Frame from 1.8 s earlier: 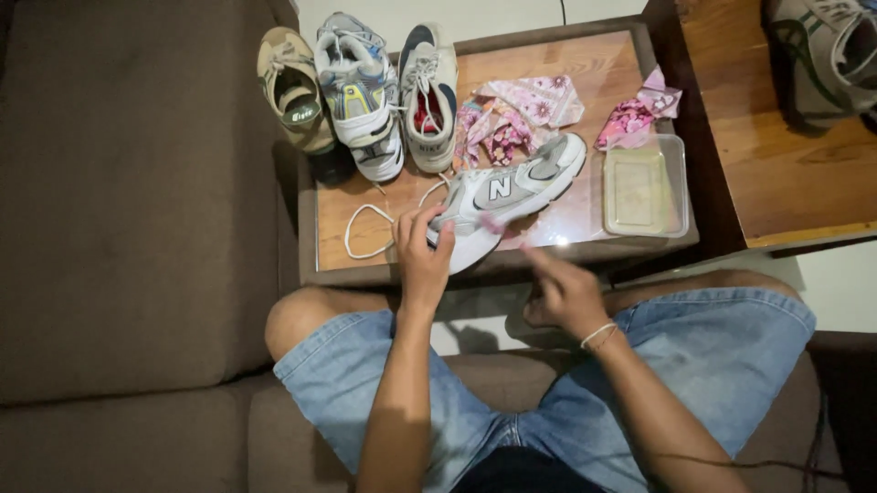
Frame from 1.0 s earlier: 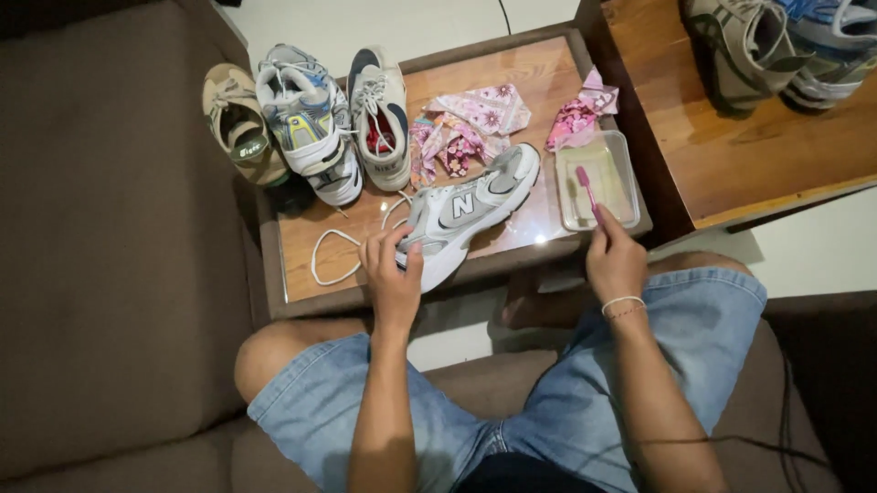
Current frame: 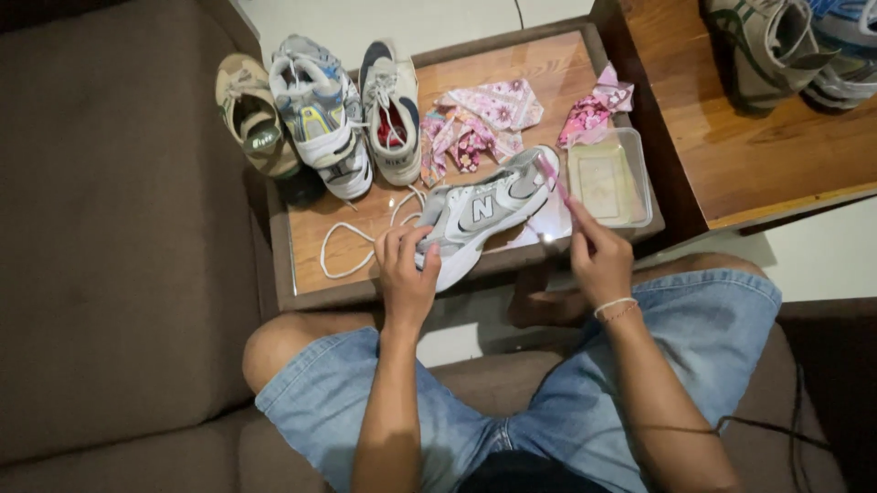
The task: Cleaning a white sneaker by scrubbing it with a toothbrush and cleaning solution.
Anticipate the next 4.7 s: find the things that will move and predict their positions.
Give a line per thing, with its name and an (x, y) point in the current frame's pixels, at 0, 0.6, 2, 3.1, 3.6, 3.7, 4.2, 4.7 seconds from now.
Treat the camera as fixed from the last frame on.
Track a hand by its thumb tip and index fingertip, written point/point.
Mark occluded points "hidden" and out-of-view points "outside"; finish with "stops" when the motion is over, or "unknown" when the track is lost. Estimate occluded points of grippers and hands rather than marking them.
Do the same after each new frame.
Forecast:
white and gray New Balance sneaker: (486, 214) (486, 214) (482, 211) (484, 208) (481, 208) (482, 208) (479, 209) (496, 229)
pink toothbrush: (559, 188) (551, 199) (612, 196) (501, 235) (532, 219) (548, 202) (511, 242) (615, 198)
right hand: (579, 232)/(571, 204) (576, 242)/(564, 214) (617, 234)/(620, 204) (531, 271)/(519, 248) (557, 254)/(544, 229) (572, 248)/(564, 223) (538, 272)/(525, 252) (620, 235)/(622, 210)

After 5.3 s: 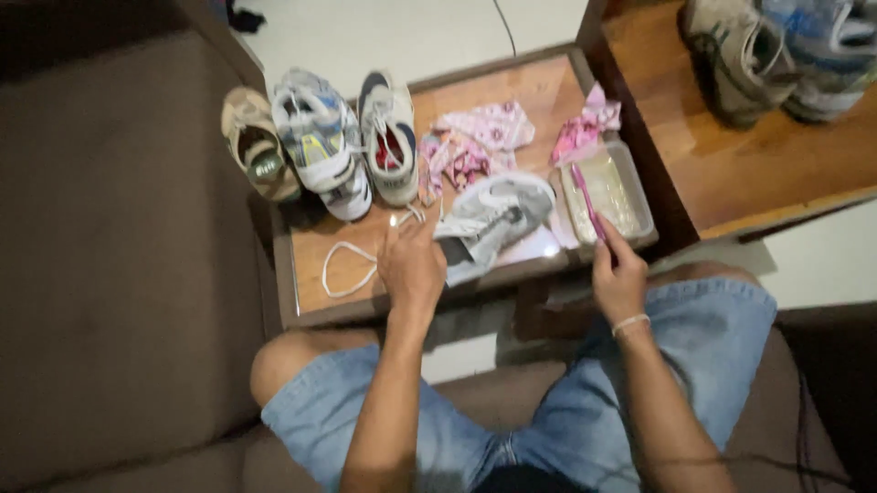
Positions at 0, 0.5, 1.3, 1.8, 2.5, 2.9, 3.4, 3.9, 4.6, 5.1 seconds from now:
pink toothbrush: (588, 201) (537, 238) (510, 242) (483, 259) (501, 249) (604, 206) (554, 215) (484, 243) (605, 208) (605, 208)
left hand: (431, 242)/(440, 213) (424, 270)/(443, 239) (420, 280)/(410, 238) (419, 278)/(408, 238) (433, 262)/(405, 232) (442, 261)/(407, 230) (437, 261)/(407, 229) (436, 264)/(407, 234) (436, 266)/(409, 234) (440, 282)/(395, 247)
right hand: (599, 243)/(597, 215) (553, 274)/(543, 252) (530, 275)/(517, 260) (520, 294)/(495, 271) (535, 282)/(517, 260) (613, 246)/(611, 217) (564, 254)/(557, 225) (523, 283)/(504, 262) (615, 243)/(614, 218) (609, 245)/(611, 215)

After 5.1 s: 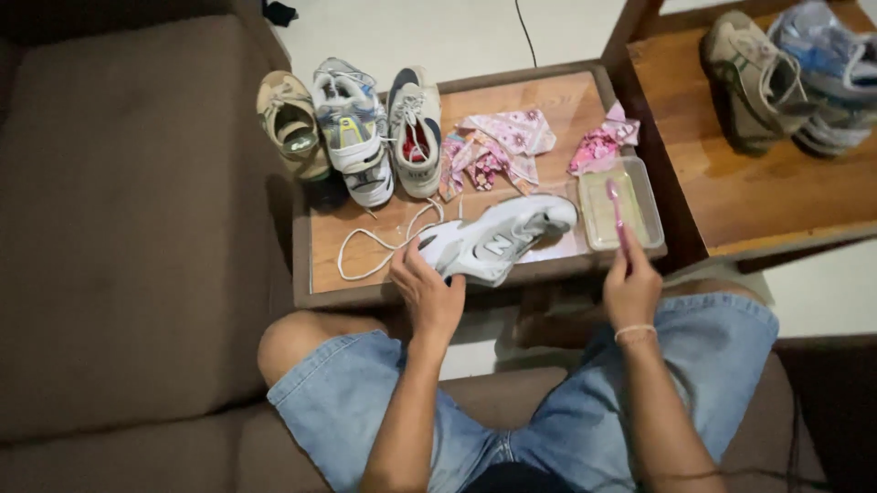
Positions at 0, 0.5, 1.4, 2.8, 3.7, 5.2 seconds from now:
white and gray New Balance sneaker: (499, 238) (493, 242) (494, 244) (497, 219) (510, 242) outside
pink toothbrush: (619, 219) (477, 280) (487, 269) (625, 218) (550, 250) outside
left hand: (454, 278)/(414, 239) (448, 289)/(399, 252) (447, 290)/(397, 253) (444, 245)/(447, 247) (465, 257)/(457, 268) outside
right hand: (621, 255)/(625, 227) (511, 307)/(488, 288) (529, 309)/(505, 282) (630, 248)/(631, 224) (579, 289)/(570, 266) outside

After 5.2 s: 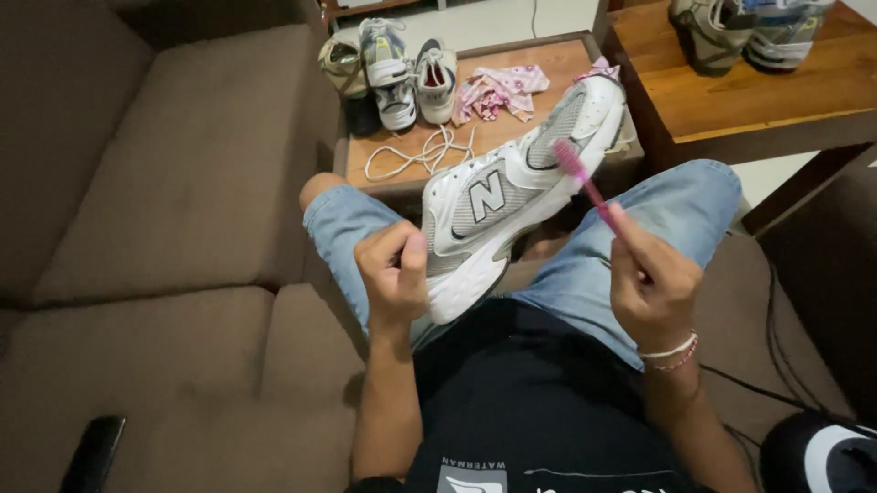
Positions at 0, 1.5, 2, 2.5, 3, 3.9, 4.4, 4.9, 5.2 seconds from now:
white and gray New Balance sneaker: (504, 194) (508, 202) (509, 216) (517, 212) (494, 178) (475, 103) (492, 123) (494, 111) (501, 116)
pink toothbrush: (592, 190) (595, 188) (603, 213) (624, 183) (563, 188) (612, 101) (504, 129) (554, 108) (565, 103)
left hand: (419, 233)/(412, 268) (418, 238)/(415, 274) (425, 248)/(415, 285) (434, 239)/(425, 275) (430, 198)/(422, 235) (441, 109)/(438, 128) (451, 126)/(447, 144) (456, 115)/(448, 137) (461, 118)/(454, 141)
right hand: (619, 238)/(614, 211) (633, 244)/(616, 217) (651, 253)/(632, 229) (663, 241)/(649, 209) (607, 222)/(591, 198) (619, 125)/(618, 102) (537, 151)/(522, 133) (574, 131)/(564, 113) (582, 126)/(573, 107)

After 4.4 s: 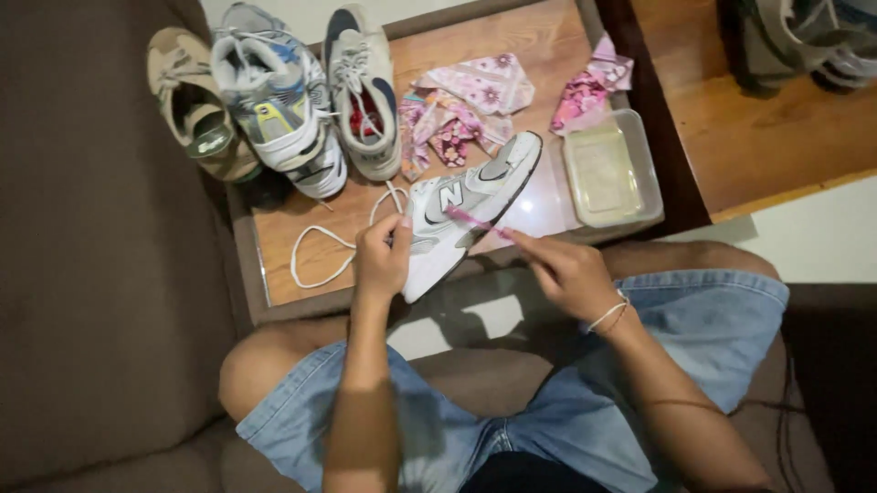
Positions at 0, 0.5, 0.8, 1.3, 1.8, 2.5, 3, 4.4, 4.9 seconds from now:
white and gray New Balance sneaker: (463, 208) (472, 218) (481, 220) stops
pink toothbrush: (484, 225) (550, 187) (567, 181) (562, 198) (562, 213) (535, 219) (496, 235) (502, 254) (538, 226)
left hand: (405, 221)/(405, 244) (417, 234)/(410, 259) (426, 238)/(418, 261) (426, 242)/(419, 262) (427, 240)/(419, 263) (427, 235)/(424, 251) (418, 235)/(427, 252) (399, 236)/(423, 250) (409, 237)/(424, 254)
right hand: (532, 258)/(512, 238) (579, 225)/(566, 201) (591, 220)/(579, 195) (592, 234)/(581, 209) (594, 242)/(580, 225) (566, 252)/(556, 232) (536, 263)/(520, 245) (537, 282)/(517, 263) (575, 254)/(561, 236)

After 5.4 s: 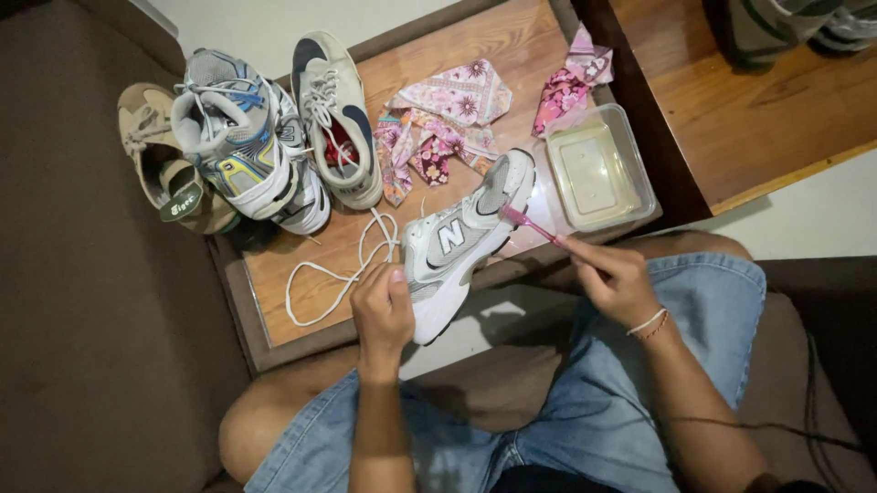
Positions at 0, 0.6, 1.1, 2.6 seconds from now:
pink toothbrush: (539, 230) (508, 255) (525, 229) (544, 215)
right hand: (575, 259)/(561, 241) (556, 278)/(536, 265) (562, 259)/(547, 241) (575, 245)/(558, 222)

